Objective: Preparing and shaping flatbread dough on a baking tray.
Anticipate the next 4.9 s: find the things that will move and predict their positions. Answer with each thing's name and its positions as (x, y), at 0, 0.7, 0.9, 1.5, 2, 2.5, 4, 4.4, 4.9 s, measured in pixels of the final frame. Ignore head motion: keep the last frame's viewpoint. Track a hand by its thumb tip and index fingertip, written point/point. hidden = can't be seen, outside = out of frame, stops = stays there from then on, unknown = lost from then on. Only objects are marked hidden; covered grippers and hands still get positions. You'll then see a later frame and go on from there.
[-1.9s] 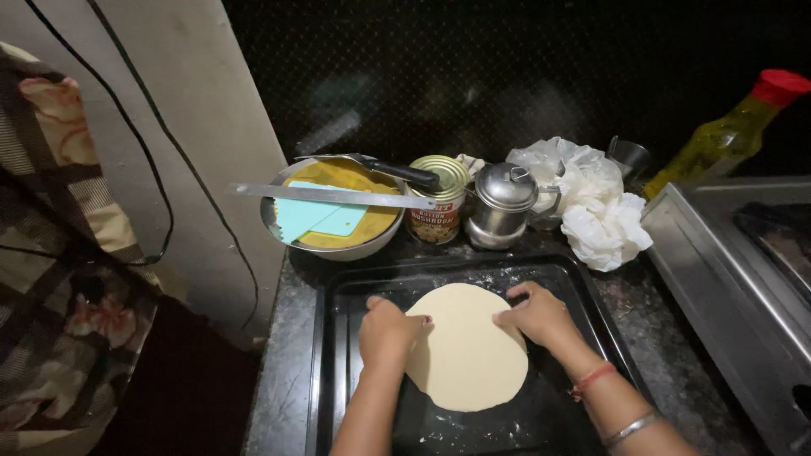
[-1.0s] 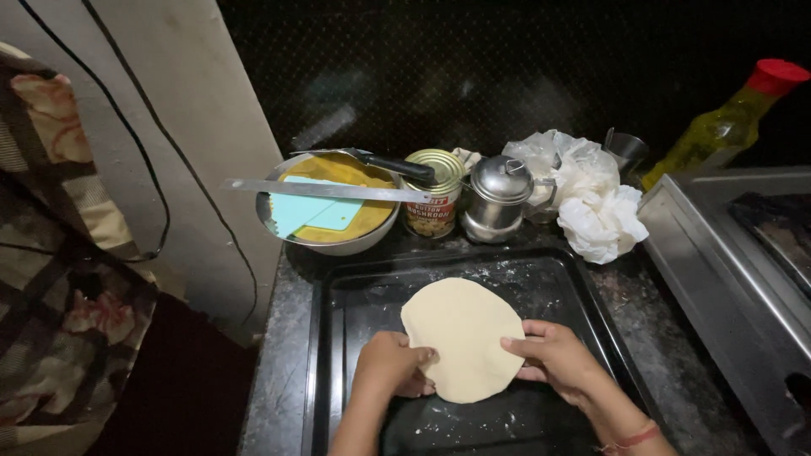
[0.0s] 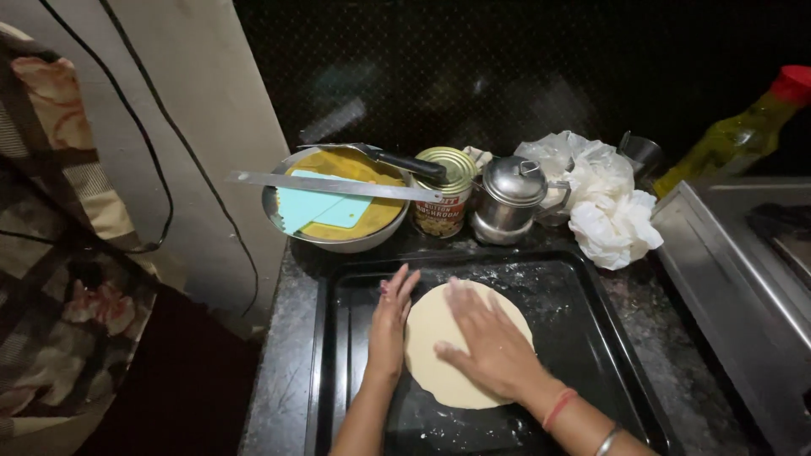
left hand: (384, 288)/(404, 266) (385, 296)/(407, 275) (385, 298)/(408, 277) (396, 305)/(420, 288) (402, 310)/(421, 291) (475, 331)/(445, 284) (449, 315)/(406, 309) (456, 352)/(425, 358) (446, 357)/(437, 377)
right hand: (437, 347)/(453, 286) (421, 394)/(412, 324) (432, 422)/(413, 346) outside/(431, 375) (458, 380)/(455, 313) (472, 346)/(471, 290) (507, 344)/(527, 328) (508, 357)/(512, 352) (511, 353)/(510, 347)

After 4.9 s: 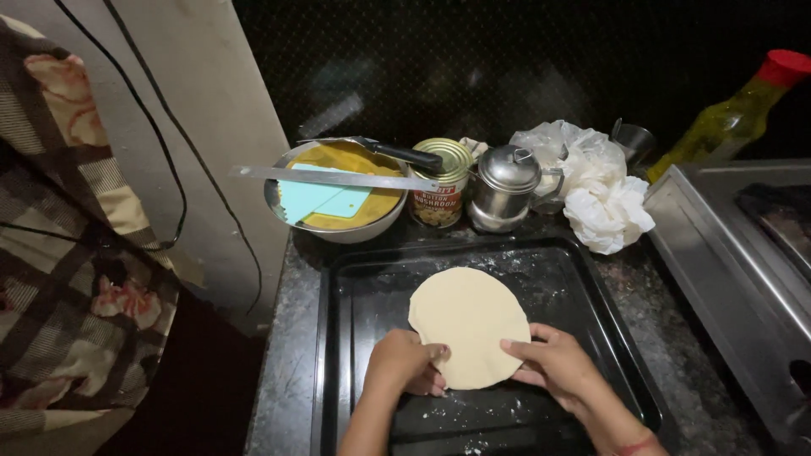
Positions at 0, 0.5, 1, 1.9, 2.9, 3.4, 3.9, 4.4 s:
left hand: (442, 345)/(433, 366) (428, 297)/(403, 290) (449, 294)/(430, 286) (421, 342)/(399, 363) (451, 302)/(427, 301) (459, 290)/(444, 285) (439, 311)/(417, 310) (434, 323)/(411, 322)
right hand: (506, 340)/(505, 335) (509, 303)/(523, 284) (489, 309)/(498, 299) (524, 346)/(531, 355) (507, 307)/(509, 306) (490, 289)/(495, 292) (513, 316)/(526, 294) (511, 332)/(517, 325)

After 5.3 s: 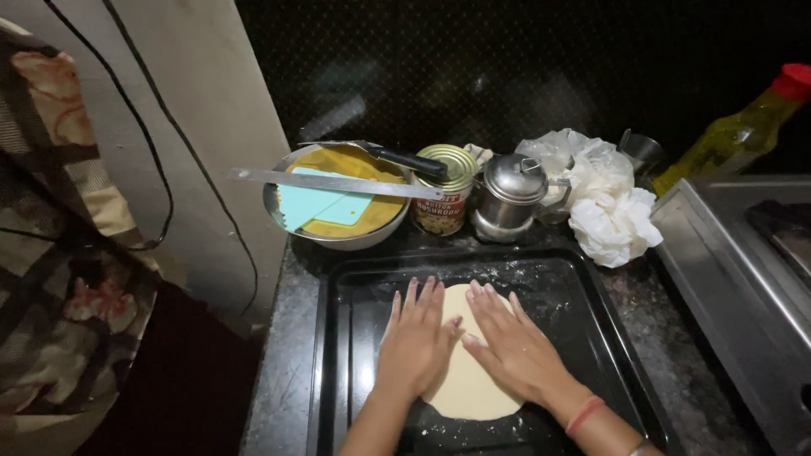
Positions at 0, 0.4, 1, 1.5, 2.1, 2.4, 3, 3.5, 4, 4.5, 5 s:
left hand: (456, 321)/(436, 282) (402, 301)/(407, 269) (377, 306)/(400, 280) (370, 320)/(397, 294) (391, 331)/(407, 300) (390, 332)/(408, 301) (387, 338)/(412, 306) (394, 338)/(414, 309) (400, 338)/(415, 310) (492, 356)/(456, 303) (475, 337)/(452, 292)
right hand: (468, 340)/(474, 291) (438, 353)/(440, 301) (423, 362)/(421, 308) (419, 406)/(411, 343) (451, 451)/(438, 380) (474, 433)/(468, 361) (451, 443)/(441, 367) outside/(460, 395) (492, 434)/(492, 358) (498, 369)/(508, 313) (476, 349)/(484, 294)

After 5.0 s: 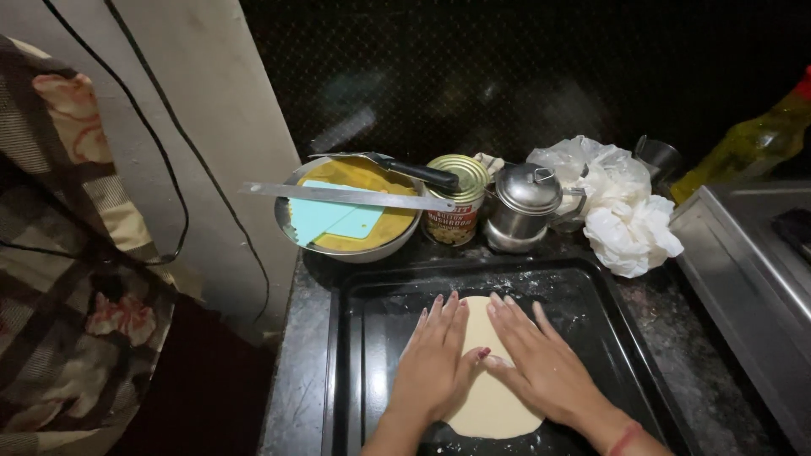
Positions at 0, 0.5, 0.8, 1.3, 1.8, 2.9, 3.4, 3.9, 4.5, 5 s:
left hand: (485, 350)/(461, 303) (374, 295)/(409, 275) (380, 296)/(411, 275) (380, 296)/(412, 277) (421, 305)/(426, 280) (466, 432)/(431, 367) (444, 405)/(410, 357) (455, 413)/(418, 361) (452, 404)/(419, 352) (450, 389)/(411, 340)
right hand: (486, 361)/(494, 304) (464, 354)/(469, 298) (445, 361)/(448, 304) (427, 393)/(429, 331) (455, 420)/(458, 350) outside/(512, 397) outside/(460, 402) (504, 421)/(510, 361) (557, 360)/(556, 331) (538, 362)/(549, 321)

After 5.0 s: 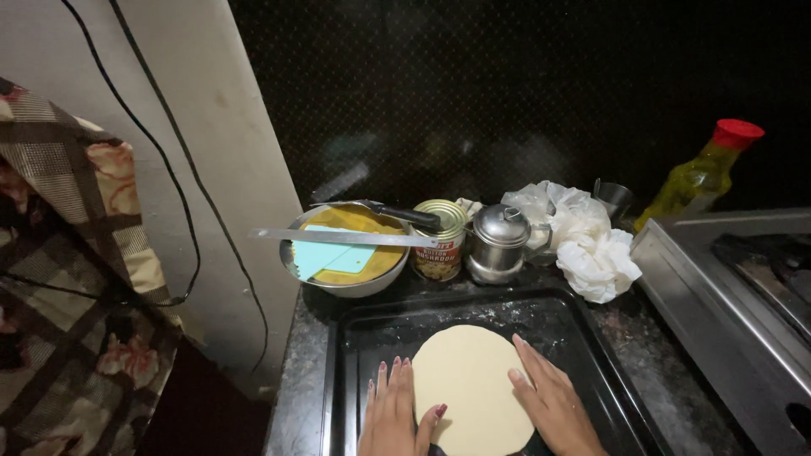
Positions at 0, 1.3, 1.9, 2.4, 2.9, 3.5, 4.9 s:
round flatbread dough: (474, 391) (474, 387) (479, 374) (477, 399) (482, 387) stops
left hand: (439, 408)/(401, 364) (469, 367)/(441, 318) (475, 324)/(445, 291) (480, 313)/(454, 283) (461, 341)/(445, 314) (429, 347)/(414, 327) (399, 340)/(412, 321)
right hand: (515, 376)/(523, 340) (476, 372)/(483, 321) (488, 314)/(481, 302) (500, 305)/(484, 300) (493, 355)/(495, 333) (495, 365)/(503, 325) outside/(430, 392)

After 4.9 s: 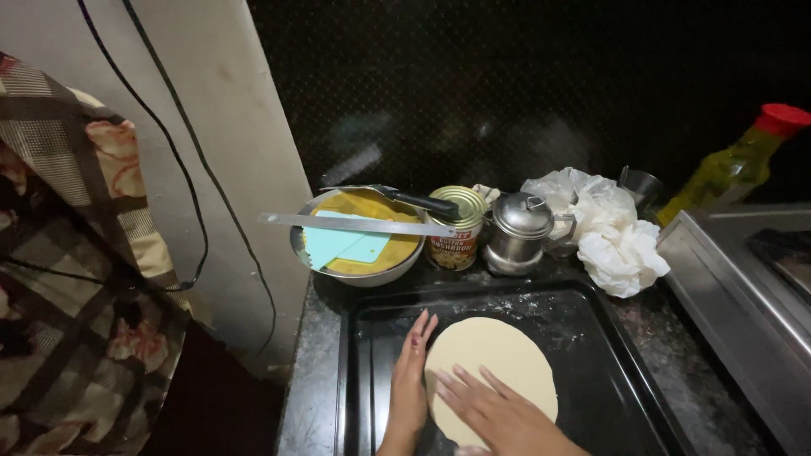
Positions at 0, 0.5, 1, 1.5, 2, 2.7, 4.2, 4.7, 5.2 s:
round steel pot lid: (522, 213) (522, 213) (522, 213) (522, 213) (522, 213) (539, 209) (502, 188) (501, 201) (502, 202)
left hand: (412, 334)/(425, 314) (419, 341)/(424, 314) (428, 344)/(430, 324) (464, 271)/(469, 272) (491, 250)/(497, 282) (538, 204)/(532, 199) (473, 165)/(482, 165) (479, 176)/(487, 182) (491, 176)/(484, 207)
right hand: (457, 455)/(443, 387) (450, 377)/(453, 323) (525, 420)/(505, 402) (540, 275)/(536, 244) (569, 224)/(562, 202) (557, 224)/(559, 217) (499, 232)/(497, 236) (489, 227)/(492, 218) (527, 195)/(526, 216)

